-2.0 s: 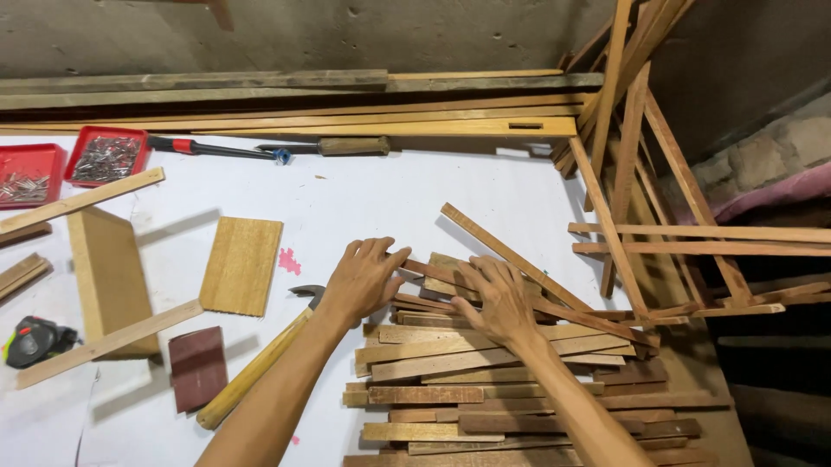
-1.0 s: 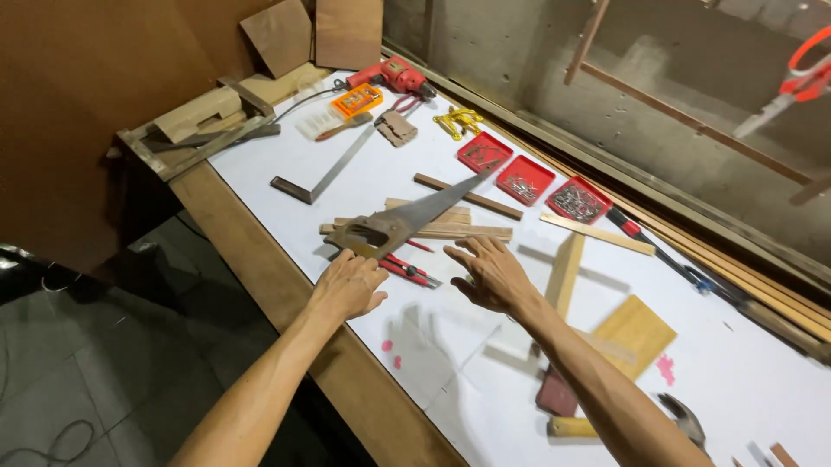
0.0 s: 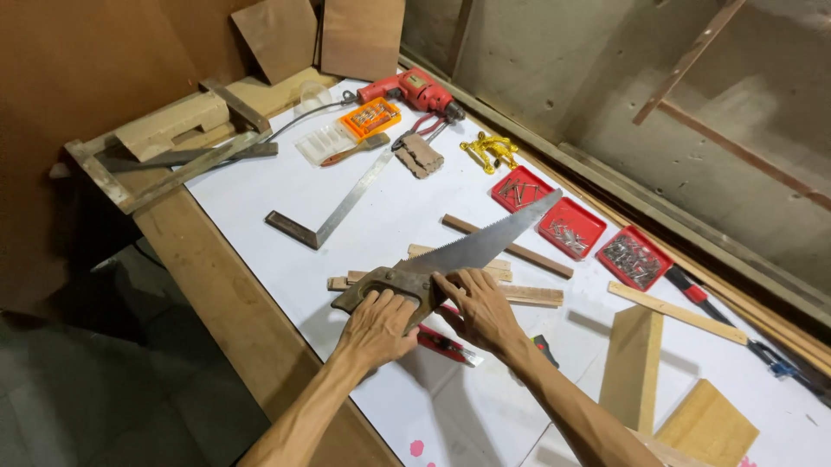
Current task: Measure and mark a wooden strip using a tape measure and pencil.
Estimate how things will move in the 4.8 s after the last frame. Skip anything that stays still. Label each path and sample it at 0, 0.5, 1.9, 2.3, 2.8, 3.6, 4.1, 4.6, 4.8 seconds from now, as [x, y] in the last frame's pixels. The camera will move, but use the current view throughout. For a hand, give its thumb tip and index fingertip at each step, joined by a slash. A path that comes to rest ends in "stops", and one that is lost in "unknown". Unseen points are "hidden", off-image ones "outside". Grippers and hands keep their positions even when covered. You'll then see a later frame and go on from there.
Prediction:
hand saw with wooden handle: [452, 257] [678, 334] outside outside outside outside outside outside outside
left hand: [411, 331]/[402, 319] [599, 409]/[580, 383] outside outside outside outside outside outside outside
right hand: [440, 308]/[436, 273] [637, 389]/[655, 351] outside outside outside outside outside outside outside

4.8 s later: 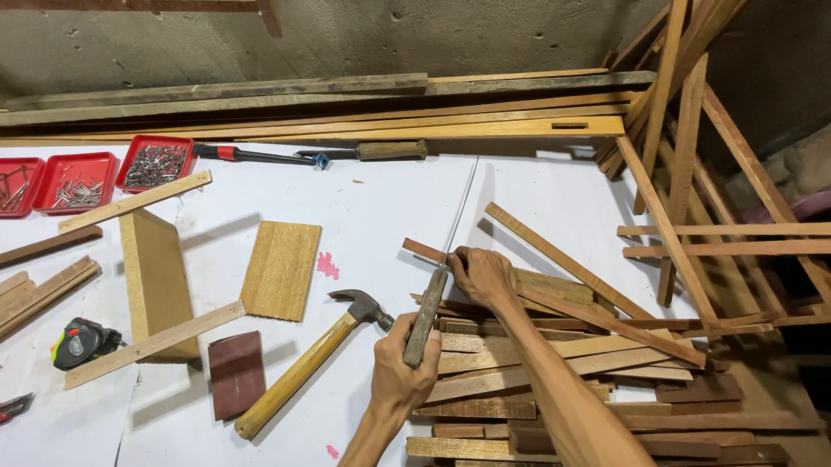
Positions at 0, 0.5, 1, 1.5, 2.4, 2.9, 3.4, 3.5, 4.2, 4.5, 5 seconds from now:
hand saw with wooden handle: [445, 257] [441, 266] [437, 278] [429, 295] [441, 254] [443, 258] [446, 250] [446, 252] [443, 258] [434, 279] [431, 289]
left hand: [434, 333]/[430, 330] [427, 349]/[424, 348] [422, 358]/[420, 356] [416, 376]/[413, 369] [432, 317]/[426, 317] [427, 329]/[423, 327] [430, 318]/[426, 315] [428, 324]/[425, 319] [425, 331]/[421, 332] [413, 353]/[412, 353] [408, 365]/[408, 358]

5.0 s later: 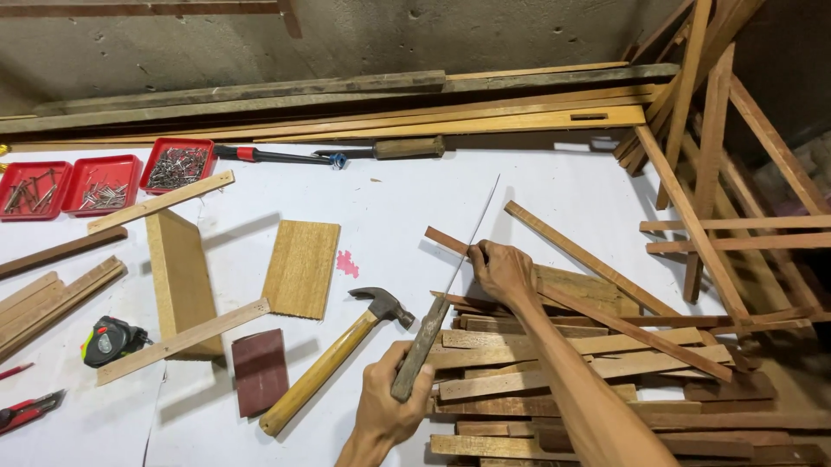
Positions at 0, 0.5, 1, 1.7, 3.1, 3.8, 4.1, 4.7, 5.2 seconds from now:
hand saw with wooden handle: [449, 285] [455, 269] [461, 259] [454, 280] [464, 250] [455, 270] [465, 241] [462, 242] [461, 260]
left hand: [428, 361]/[427, 354] [434, 346]/[430, 346] [444, 334]/[440, 337] [432, 362]/[431, 358] [446, 326]/[443, 326] [436, 345]/[434, 347] [452, 309]/[449, 309] [448, 313]/[444, 315] [440, 338]/[437, 339]

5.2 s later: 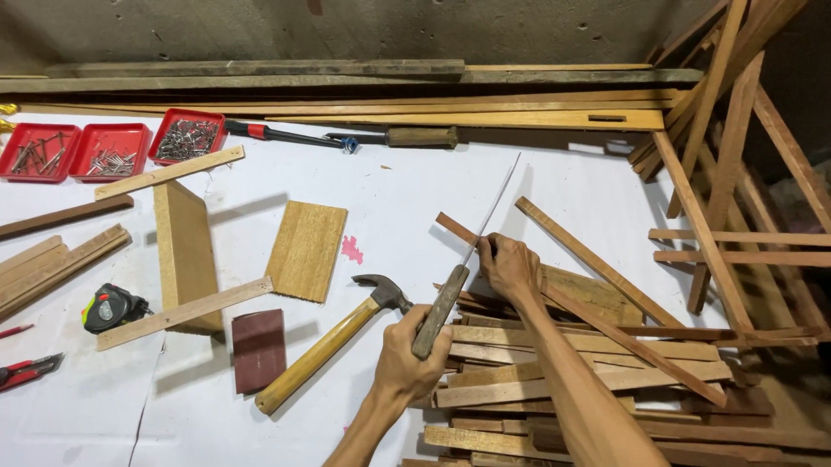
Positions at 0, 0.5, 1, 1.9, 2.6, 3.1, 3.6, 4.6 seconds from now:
hand saw with wooden handle: [470, 254] [476, 242] [464, 260] [472, 248] [470, 253] [467, 257] [466, 256] [407, 276]
left hand: [444, 331]/[441, 332] [454, 317]/[449, 322] [439, 340]/[435, 343] [449, 320]/[445, 324] [450, 331]/[446, 334] [444, 335]/[439, 338] [443, 334]/[440, 329] [444, 365]/[407, 344]
right hand: [483, 236]/[483, 246] [484, 239]/[481, 254] [483, 235]/[485, 250] [484, 238]/[483, 252] [483, 238]/[484, 247] [482, 238]/[484, 251] [481, 237]/[488, 256] [478, 272]/[479, 261]

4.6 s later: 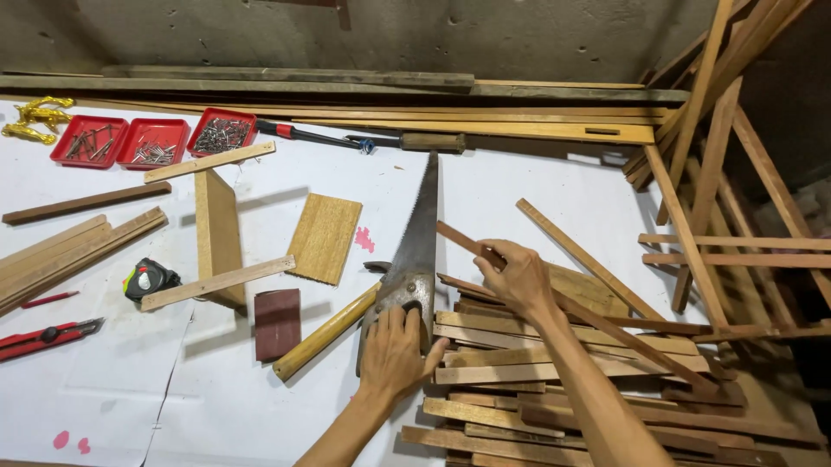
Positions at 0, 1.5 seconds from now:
long reddish-brown wooden strip: [574, 309] [602, 312]
left hand: [445, 343]/[412, 323] [422, 317]/[426, 304]
right hand: [481, 261]/[482, 250] [453, 308]/[459, 303]

